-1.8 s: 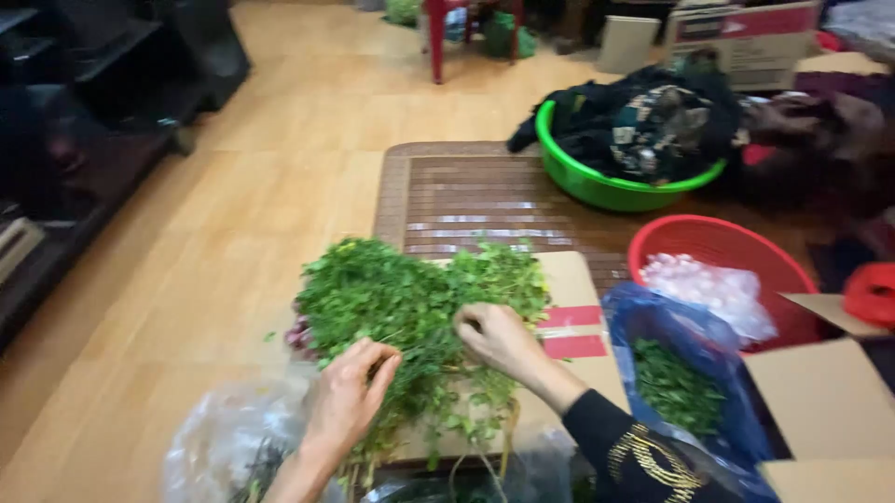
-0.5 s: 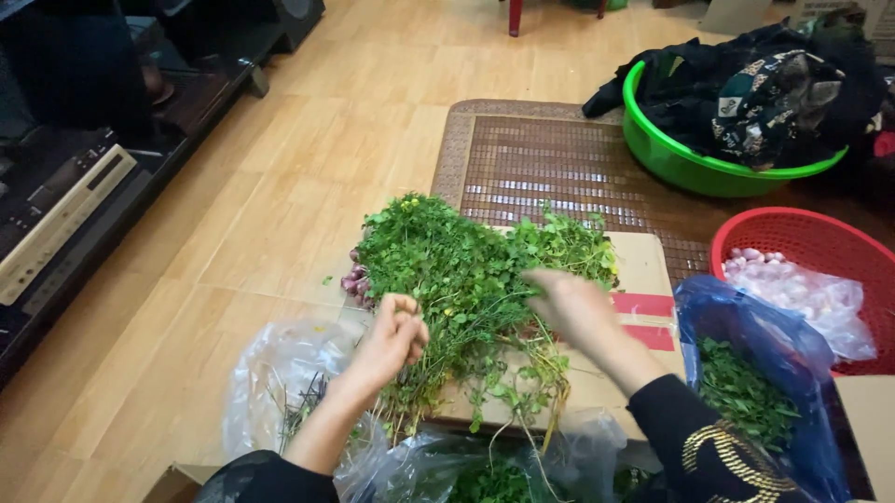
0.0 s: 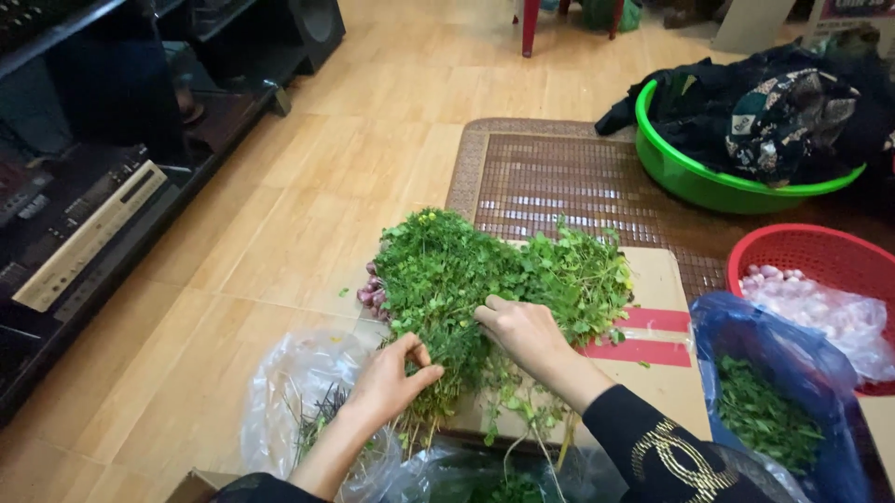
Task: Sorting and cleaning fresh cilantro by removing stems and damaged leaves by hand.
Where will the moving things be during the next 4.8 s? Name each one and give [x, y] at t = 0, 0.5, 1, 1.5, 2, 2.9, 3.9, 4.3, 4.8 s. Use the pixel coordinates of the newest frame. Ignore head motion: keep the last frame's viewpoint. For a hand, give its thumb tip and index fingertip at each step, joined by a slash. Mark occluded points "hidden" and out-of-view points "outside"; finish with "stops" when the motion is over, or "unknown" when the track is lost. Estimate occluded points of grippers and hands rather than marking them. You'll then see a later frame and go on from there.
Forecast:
dark herb stem: [427, 361] [432, 343] [430, 325] [431, 327] [428, 322] [430, 338] [413, 336] [407, 355] [443, 407]
small bunch of feathery herb leaves: hidden hidden hidden hidden [484, 249] [561, 236] [596, 286] [613, 286] [681, 298]
left hand: [434, 372]/[419, 370] [426, 356]/[424, 352] [428, 348]/[430, 339] [434, 352]/[425, 341] [440, 338]/[436, 323] [441, 350]/[453, 330] [417, 341]/[435, 316] [406, 341]/[417, 333] [459, 391]/[474, 395]
right hand: [487, 325]/[490, 321] [488, 311]/[473, 287] [458, 343]/[462, 327] [453, 340]/[448, 333] [451, 332]/[452, 332] [487, 313]/[471, 295] [632, 214]/[611, 216] [668, 217]/[659, 217] [688, 235]/[681, 231]

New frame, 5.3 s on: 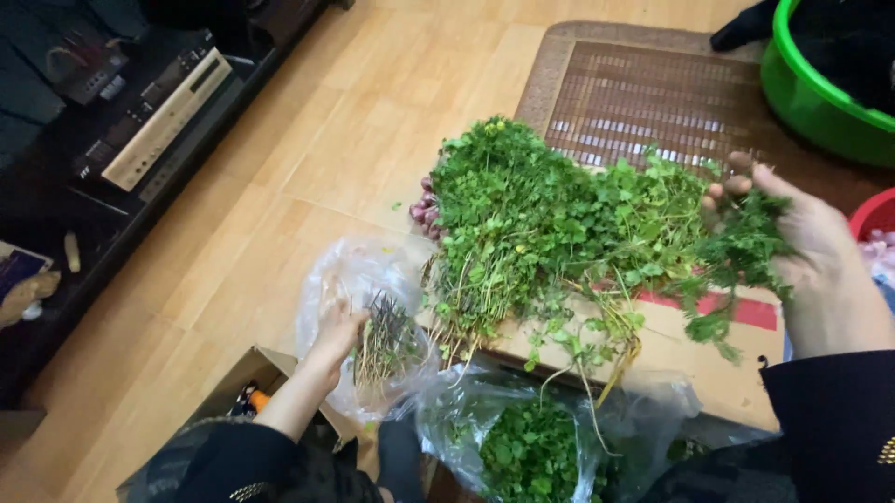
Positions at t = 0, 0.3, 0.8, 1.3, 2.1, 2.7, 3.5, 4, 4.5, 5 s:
small bunch of feathery herb leaves: [738, 254] [706, 257] [699, 292] [771, 302] hidden hidden hidden hidden hidden hidden
large bunch of feathery herb leaves: hidden hidden hidden hidden hidden hidden [580, 227] [545, 248] [630, 267] [662, 254]
left hand: [364, 316]/[348, 302] [415, 320]/[404, 295] [459, 296]/[451, 286] [450, 290]/[460, 284] [460, 299]/[463, 289] [480, 317]/[485, 298] [475, 301]/[473, 288] [471, 296]/[469, 280] stops
right hand: [771, 159]/[747, 155] [723, 160]/[704, 155] [702, 181]/[677, 192] [802, 173]/[787, 176] [643, 254]/[650, 268] [494, 298]/[472, 284] [566, 243]/[553, 232] [525, 272]/[514, 273] [647, 193]/[640, 188] [694, 168]/[692, 165]

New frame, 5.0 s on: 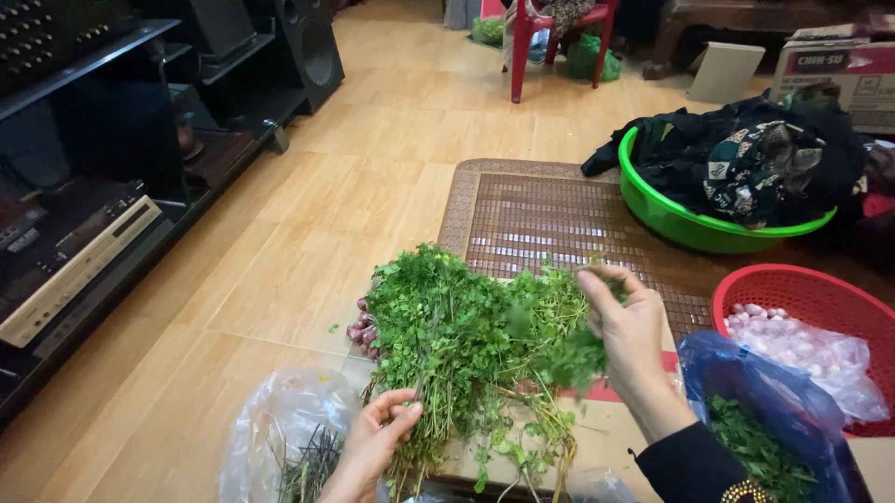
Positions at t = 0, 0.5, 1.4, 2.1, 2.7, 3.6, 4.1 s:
dark herb stem: [424, 370] [426, 369] [419, 358] [432, 359] [422, 359] [443, 383] [440, 385]
large bunch of feathery herb leaves: [576, 352] [535, 365] [521, 377] [531, 370] [544, 371] [515, 346] [501, 341]
left hand: [417, 412]/[417, 399] [420, 416]/[422, 398] [411, 407]/[415, 393] [421, 409]/[424, 394] [408, 406]/[416, 393] [435, 433]/[445, 428] [430, 428]/[442, 419]
right hand: [584, 280]/[582, 277] [468, 380]/[451, 368] [515, 315]/[500, 310] [472, 358]/[463, 348] [524, 305]/[509, 311] [463, 357]/[440, 339] [475, 343]/[450, 340]

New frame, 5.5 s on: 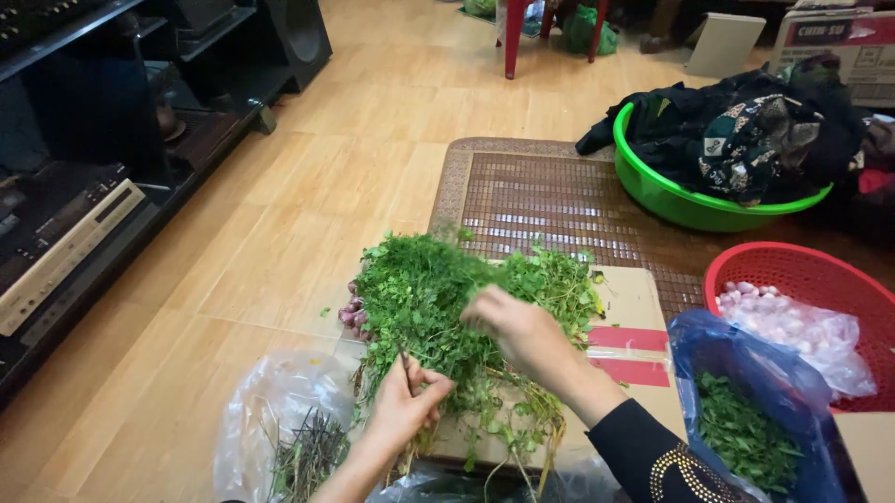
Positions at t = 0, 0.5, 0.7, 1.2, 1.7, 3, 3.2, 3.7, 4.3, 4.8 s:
dark herb stem: [407, 372] [376, 363] [371, 360] [349, 366] [359, 356] hidden hidden hidden hidden hidden
large bunch of feathery herb leaves: [496, 314] [480, 325] [476, 314] [537, 308] [631, 268] [600, 320] [606, 323] [566, 371] [508, 384] [525, 366]
long dark-stemmed herb sprig: hidden hidden hidden hidden hidden hidden hidden [432, 282] [451, 290] [468, 305]
left hand: [446, 386]/[419, 382] [423, 384]/[395, 383] [422, 380]/[402, 378] [379, 375]/[379, 380] [384, 377]/[379, 375] [420, 346]/[414, 352] [426, 348]/[417, 350] [420, 337]/[420, 333] [439, 334]/[443, 333] [434, 336]/[431, 329]
right hand: [480, 318]/[467, 319] [455, 342]/[443, 333] [447, 330]/[439, 332] [563, 241]/[554, 234] [720, 213]/[713, 201] [618, 224]/[618, 229] [608, 229]/[606, 231] [503, 309]/[503, 302] [452, 307]/[460, 310] [488, 279]/[491, 293]

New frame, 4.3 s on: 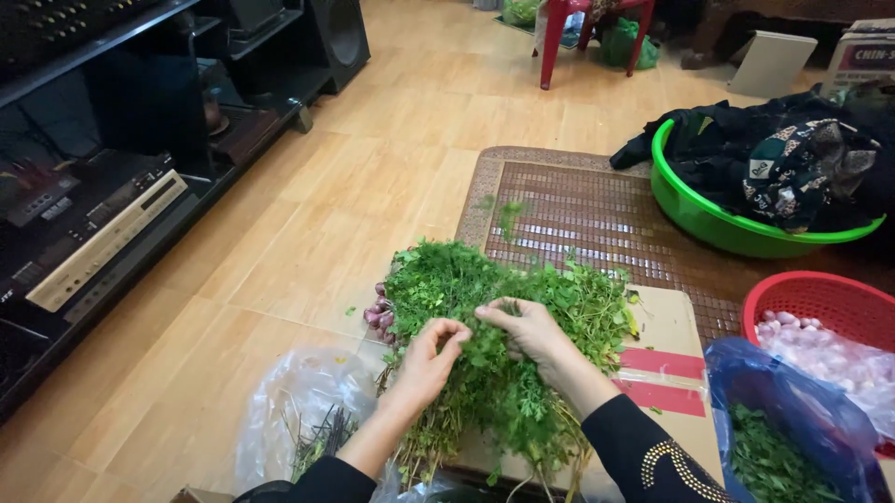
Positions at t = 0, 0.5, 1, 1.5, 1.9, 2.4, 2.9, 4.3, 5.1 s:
large bunch of feathery herb leaves: [531, 391] [552, 375] [589, 325] [589, 342] [554, 374] [521, 366] [514, 365] [515, 356] [524, 381]
long dark-stemmed herb sprig: [478, 293] [496, 309] [485, 326] [483, 315] [470, 309] [474, 318] [480, 309] [391, 238] [462, 296]
left hand: [464, 336]/[467, 336] [461, 338]/[457, 331] [470, 359]/[470, 346] [467, 355]/[466, 344] [454, 344]/[457, 337] [461, 350]/[463, 344] [461, 339]/[458, 332] [397, 285]/[401, 283] [452, 333]/[458, 340]
right hand: [479, 311]/[487, 314] [519, 285]/[520, 299] [509, 315]/[508, 312] [487, 345]/[486, 335] [520, 306]/[521, 305] [495, 305]/[490, 298] [481, 306]/[482, 299] [431, 353]/[427, 350] [498, 293]/[489, 298]

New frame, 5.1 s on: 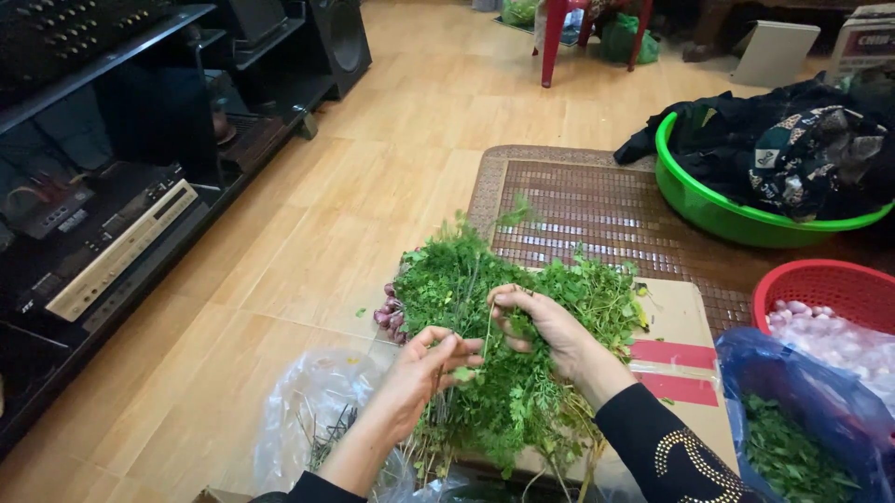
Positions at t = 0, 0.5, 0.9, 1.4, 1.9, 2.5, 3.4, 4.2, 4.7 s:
large bunch of feathery herb leaves: [529, 384] [534, 380] [572, 327] [581, 330] [635, 290] [695, 315] [689, 359] [675, 369] [668, 364]
long dark-stemmed herb sprig: [464, 300] [471, 309] [474, 312] [468, 353] [419, 420] [338, 444] hidden hidden hidden
left hand: [455, 338]/[461, 344] [460, 343]/[465, 347] [459, 355]/[463, 357] [457, 367]/[457, 370] [411, 406]/[418, 409] [350, 475]/[325, 464] [497, 475]/[482, 488] [502, 475]/[473, 464] [486, 489]/[476, 476]
right hand: [500, 297]/[491, 302] [497, 299]/[490, 304] [560, 268]/[563, 247] [520, 321]/[497, 314] [663, 231]/[650, 236] [782, 244]/[754, 248] [726, 263]/[715, 283] [691, 263]/[682, 286] [688, 263]/[676, 285]

